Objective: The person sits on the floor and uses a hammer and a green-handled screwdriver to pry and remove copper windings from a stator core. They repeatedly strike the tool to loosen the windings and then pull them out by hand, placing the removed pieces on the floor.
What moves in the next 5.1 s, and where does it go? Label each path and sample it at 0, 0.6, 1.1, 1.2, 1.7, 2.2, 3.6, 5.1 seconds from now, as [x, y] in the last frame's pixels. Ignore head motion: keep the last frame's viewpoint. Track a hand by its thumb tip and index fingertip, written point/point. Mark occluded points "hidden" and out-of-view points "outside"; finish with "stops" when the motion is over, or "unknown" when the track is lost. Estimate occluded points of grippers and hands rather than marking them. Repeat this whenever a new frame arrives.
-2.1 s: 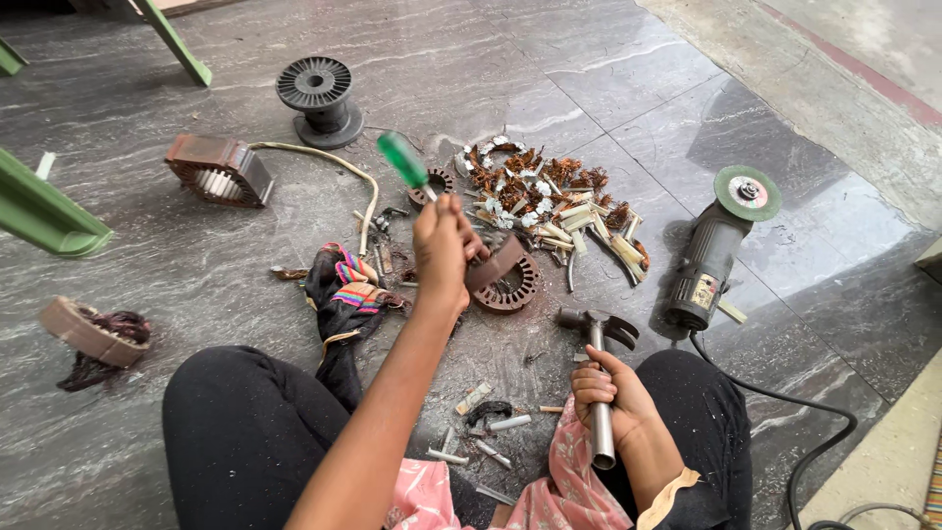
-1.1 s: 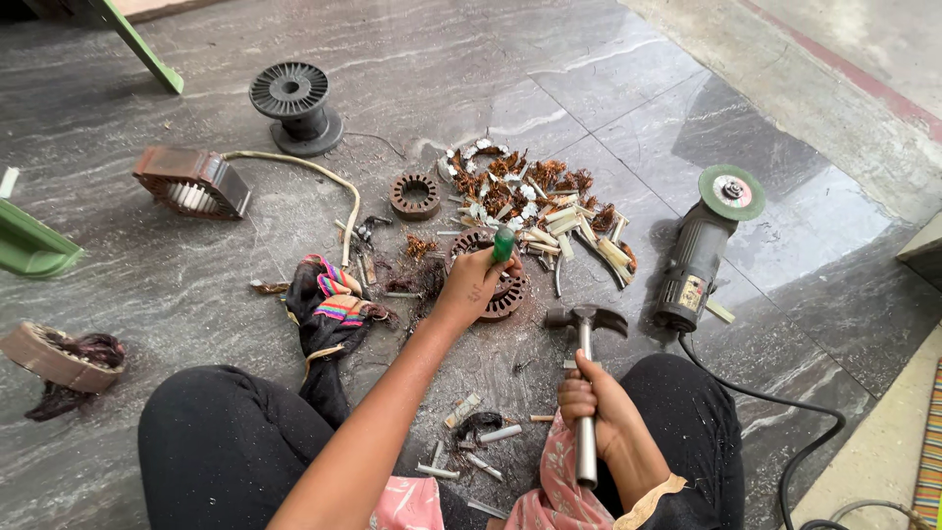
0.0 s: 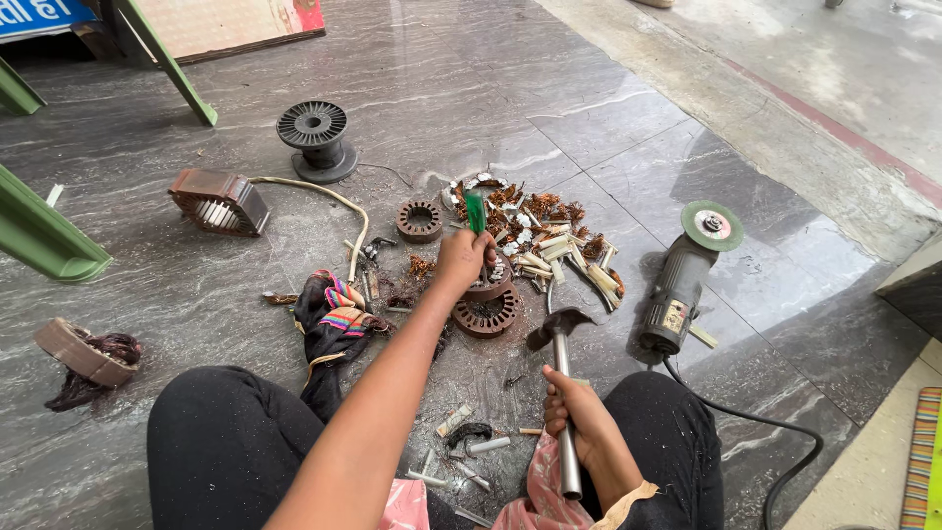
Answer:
steel claw hammer: [564, 383] [564, 381] [574, 379] [601, 332] [761, 193] [773, 189] [735, 201] [724, 190]
green-handled screwdriver: [480, 236] [490, 271] [498, 278] [500, 280] stops
left hand: [487, 235]/[492, 250] [499, 267]/[501, 285] [503, 280]/[505, 297] [503, 282]/[505, 297] [505, 282]/[508, 297] [508, 279]/[512, 293] [506, 281]/[509, 293] [502, 287]/[513, 293]
right hand: [548, 368]/[557, 390] [554, 363]/[553, 387] [563, 363]/[560, 388] [598, 341]/[582, 369] [761, 244]/[714, 272] [738, 259]/[708, 290] [756, 242]/[732, 274] [717, 261]/[682, 312]

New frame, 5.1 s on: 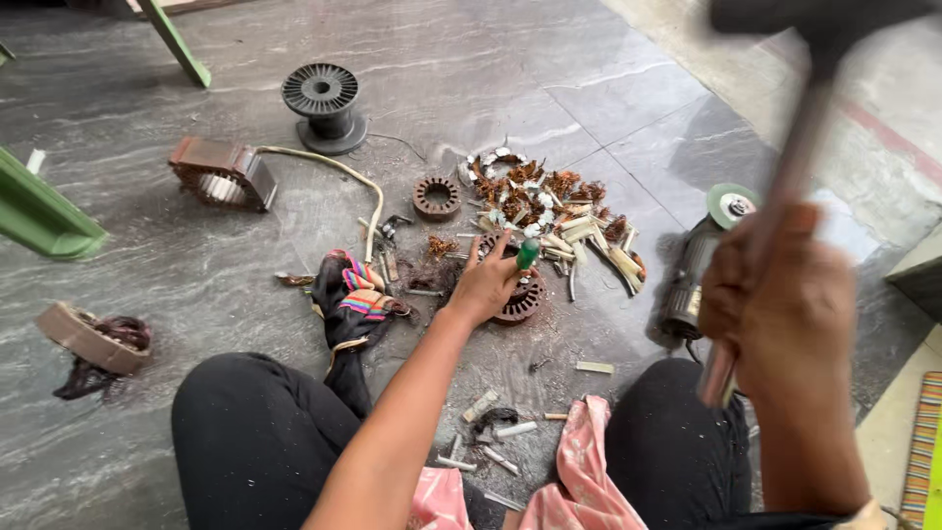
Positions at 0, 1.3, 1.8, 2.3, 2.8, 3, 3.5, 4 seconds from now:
steel claw hammer: [783, 184] [650, 335] [601, 402] [598, 395] [598, 391] [594, 385] [589, 324] [590, 321]
green-handled screwdriver: [523, 266] [501, 233] [457, 244] [491, 261] [437, 252] [443, 233] [427, 280] [442, 283]
round stator core with cut silver windings: [499, 259] [512, 268] [496, 304] [508, 328] [551, 289] [541, 254] [485, 308] [479, 327]
left hand: [522, 267]/[532, 274] [508, 233]/[516, 258] [454, 228]/[470, 253] [493, 258]/[504, 300] [425, 244]/[432, 280] [438, 230]/[434, 257] [436, 271]/[437, 276] [444, 272]/[459, 288]
right hand: [770, 256]/[727, 305] [659, 348]/[630, 390] [597, 379]/[606, 401] [593, 370]/[604, 391] [593, 365]/[605, 386] [589, 359]/[598, 377] [567, 317]/[583, 320] [513, 348]/[515, 318]

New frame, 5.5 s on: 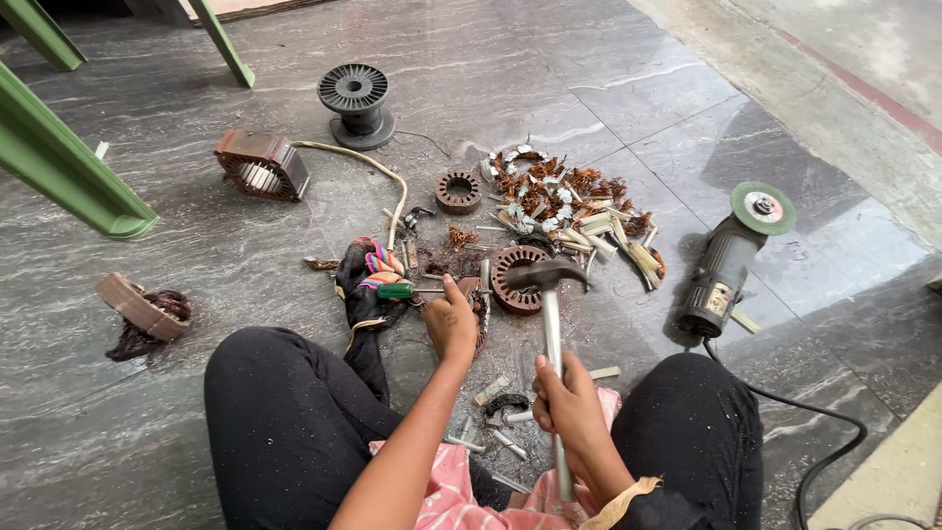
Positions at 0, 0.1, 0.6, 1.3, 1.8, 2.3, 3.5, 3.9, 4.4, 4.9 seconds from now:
steel claw hammer: [555, 361] [554, 357] [562, 358] [518, 373] [570, 349] [573, 357] [560, 361] [615, 363] [631, 370] [612, 363]
green-handled screwdriver: [418, 290] [417, 289] [409, 295] [397, 289] [390, 289] [388, 283] [379, 299] [414, 289] [461, 312] [514, 338]
round stator core with cut silver windings: [467, 312] [468, 310] [461, 314] [449, 307] [443, 306] [440, 305] [435, 314] [467, 319] [540, 345] [538, 335]
left hand: [445, 272]/[472, 313] [448, 272]/[473, 313] [437, 275]/[467, 307] [423, 271]/[447, 303] [420, 272]/[444, 304] [423, 272]/[437, 304] [404, 279]/[432, 310] [439, 272]/[462, 306] [496, 290]/[510, 330] [498, 287]/[508, 319]
right hand: [545, 358]/[542, 366] [546, 355]/[545, 361] [539, 358]/[541, 369] [507, 371]/[515, 375] [536, 353]/[540, 356] [531, 351]/[537, 360] [526, 360]/[533, 365] [589, 361]/[595, 367] [614, 363]/[620, 374] [602, 349]/[599, 359]

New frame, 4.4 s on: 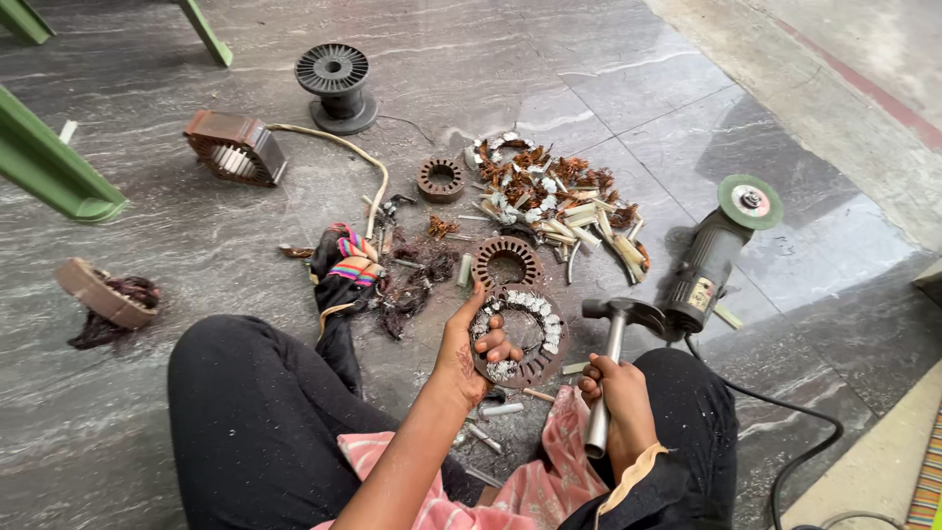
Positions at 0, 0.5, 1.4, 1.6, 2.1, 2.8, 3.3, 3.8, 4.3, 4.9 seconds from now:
steel claw hammer: [609, 362] [592, 355] [569, 362] [560, 373] stops
green-handled screwdriver: [440, 302] [492, 329] hidden hidden [483, 322] [482, 326] [481, 326] [485, 324] hidden hidden
round stator core with cut silver windings: [517, 336] [516, 326] [510, 305] [504, 304] [483, 321] [472, 330] [478, 333] [487, 320] [485, 302] [489, 301]
left hand: [474, 280]/[487, 321] [477, 277]/[486, 310] [471, 258]/[481, 288] [464, 260]/[474, 290] [442, 275]/[454, 306] [428, 284]/[441, 317] [435, 285]/[448, 317] [442, 276]/[454, 308] [446, 260]/[460, 289] [457, 255]/[462, 287]
right hand: [594, 354]/[599, 365] [582, 341]/[580, 350] [568, 338]/[564, 346] [566, 323]/[603, 316] [760, 231]/[768, 132] [830, 281]/[754, 136] [582, 250]/[518, 183] [536, 288]/[584, 248] [557, 356]/[595, 338] [537, 322]/[553, 304]

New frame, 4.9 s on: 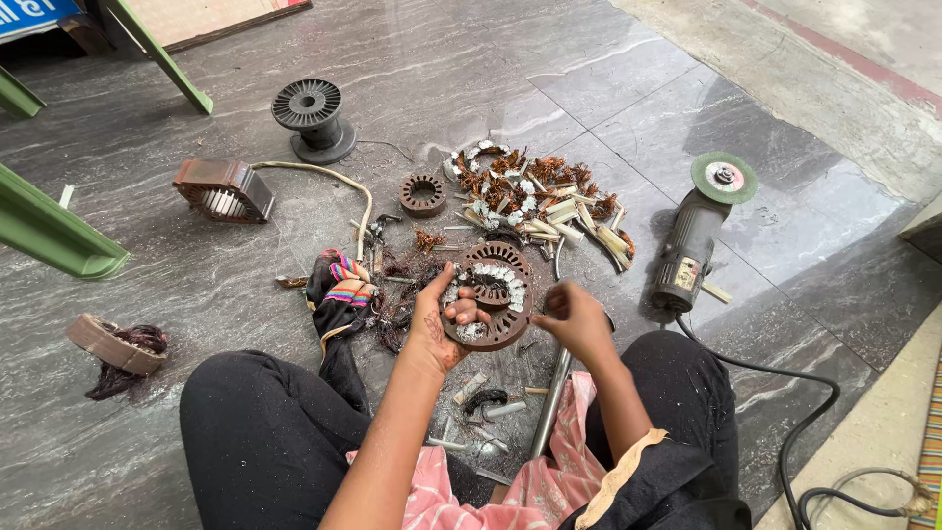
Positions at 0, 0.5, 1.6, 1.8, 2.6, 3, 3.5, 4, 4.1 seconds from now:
green-handled screwdriver: hidden [481, 322] [486, 296] [489, 293] [498, 282] [481, 328] [505, 326] [513, 331] [512, 332]
round stator core with cut silver windings: [484, 306] [490, 317] [502, 295] [501, 303] [480, 337] [468, 328] [472, 344] [475, 355] [477, 354]
left hand: [446, 266]/[455, 296] [446, 281]/[459, 291] [458, 251]/[480, 253] [464, 253]/[489, 255] [500, 369]/[490, 328] [452, 322]/[439, 303] [479, 310]/[463, 307] [476, 315]/[455, 326] [472, 314]/[452, 326]
right hand: [534, 321]/[549, 302] [507, 291]/[506, 281] [529, 266]/[524, 253] [533, 273]/[524, 254] [505, 265]/[484, 280] [473, 346]/[476, 338] [495, 334]/[502, 317] [515, 298]/[516, 333] [548, 287]/[523, 311]

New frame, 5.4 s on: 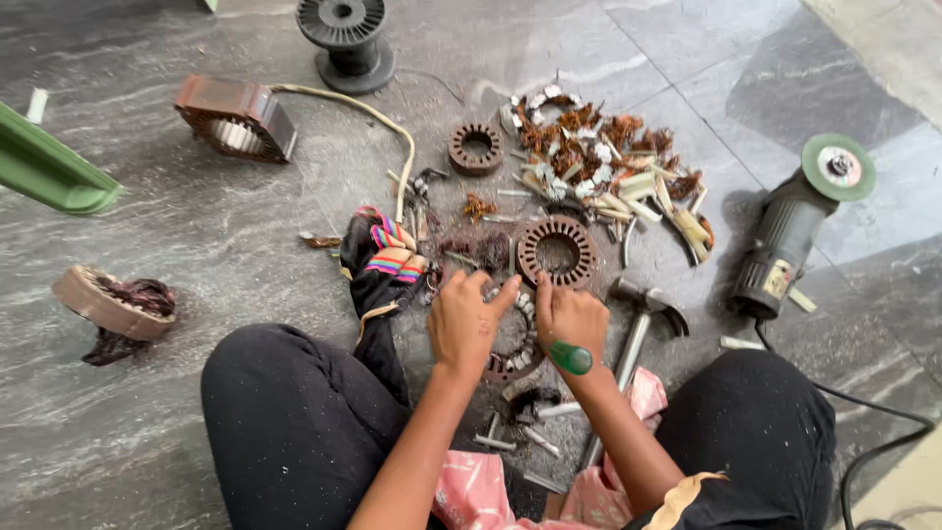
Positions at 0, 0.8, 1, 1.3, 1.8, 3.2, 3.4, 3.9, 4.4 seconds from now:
green-handled screwdriver: [556, 344] [551, 343] [553, 341] [551, 352] [567, 360] [532, 327] [545, 357] [535, 318] [519, 343]
round stator core with cut silver windings: [500, 334] [500, 345] [499, 337] [497, 341] [501, 340] [493, 337] [496, 327] [482, 292] [471, 280]
left hand: [517, 290]/[487, 293] [508, 294]/[480, 299] [505, 287]/[478, 292] [507, 288]/[481, 292] [511, 290]/[483, 296] [497, 290]/[472, 298] [506, 290]/[478, 293] [504, 291]/[488, 270] [521, 289]/[491, 250]
right hand: [538, 285]/[544, 317] [538, 288]/[546, 315] [538, 286]/[545, 315] [541, 290]/[544, 320] [547, 288]/[553, 317] [534, 302]/[544, 308] [551, 310]/[553, 312] [522, 331]/[543, 312] [509, 328]/[493, 327]

